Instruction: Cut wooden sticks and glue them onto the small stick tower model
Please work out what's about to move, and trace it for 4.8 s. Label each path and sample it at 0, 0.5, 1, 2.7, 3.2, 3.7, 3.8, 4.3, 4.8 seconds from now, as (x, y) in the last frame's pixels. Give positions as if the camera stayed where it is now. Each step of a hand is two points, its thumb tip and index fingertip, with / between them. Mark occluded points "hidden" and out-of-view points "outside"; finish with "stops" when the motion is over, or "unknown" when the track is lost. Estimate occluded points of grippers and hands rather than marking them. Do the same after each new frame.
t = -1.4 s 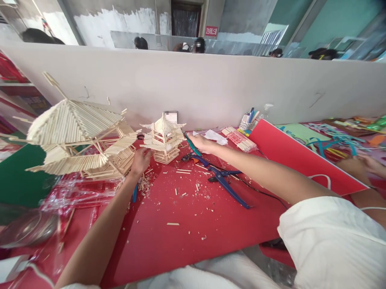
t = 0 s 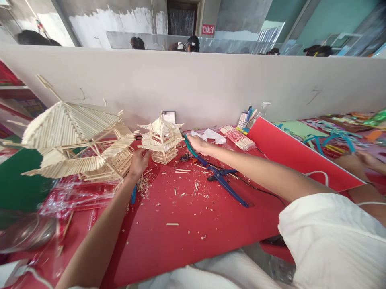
right hand: (186, 130)/(186, 146) (186, 125)/(183, 138) unknown

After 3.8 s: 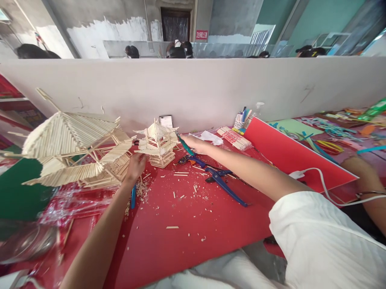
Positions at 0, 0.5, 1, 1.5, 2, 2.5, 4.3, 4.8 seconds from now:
right hand: (176, 133)/(178, 143) (179, 133)/(183, 145) (183, 139)/(183, 149) stops

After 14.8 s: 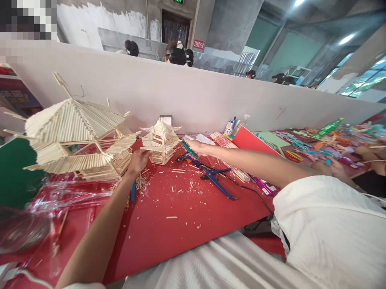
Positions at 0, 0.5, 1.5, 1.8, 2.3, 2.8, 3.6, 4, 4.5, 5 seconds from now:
teal-handled cutters: (189, 149) (189, 149) (192, 150) (191, 150) (189, 149) (188, 150) (198, 153) (202, 154) (202, 158) (202, 158)
left hand: (152, 150)/(152, 155) (153, 150)/(152, 154) (150, 150)/(148, 155) (150, 150)/(148, 155) (151, 150)/(148, 156) (152, 150)/(148, 157) (150, 150)/(149, 155) (148, 150)/(147, 154) (150, 151)/(149, 154) (146, 150)/(142, 141)

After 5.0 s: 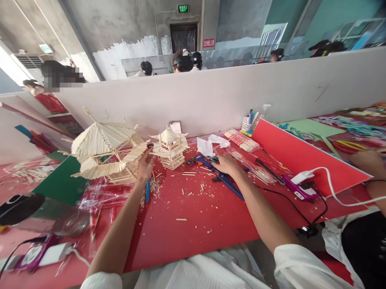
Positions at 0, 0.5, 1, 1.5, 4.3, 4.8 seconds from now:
teal-handled cutters: (213, 160) (214, 159) (222, 164) (222, 164) hidden hidden
left hand: (156, 156)/(153, 149) (156, 158)/(155, 157) (158, 160)/(160, 159) (156, 163)/(160, 158) (161, 156)/(163, 149) (159, 159)/(161, 153)
right hand: (212, 163)/(217, 158) (213, 162)/(217, 157) (191, 167)/(188, 160) (187, 168)/(182, 158) (182, 136)/(183, 134) (190, 130)/(190, 129)

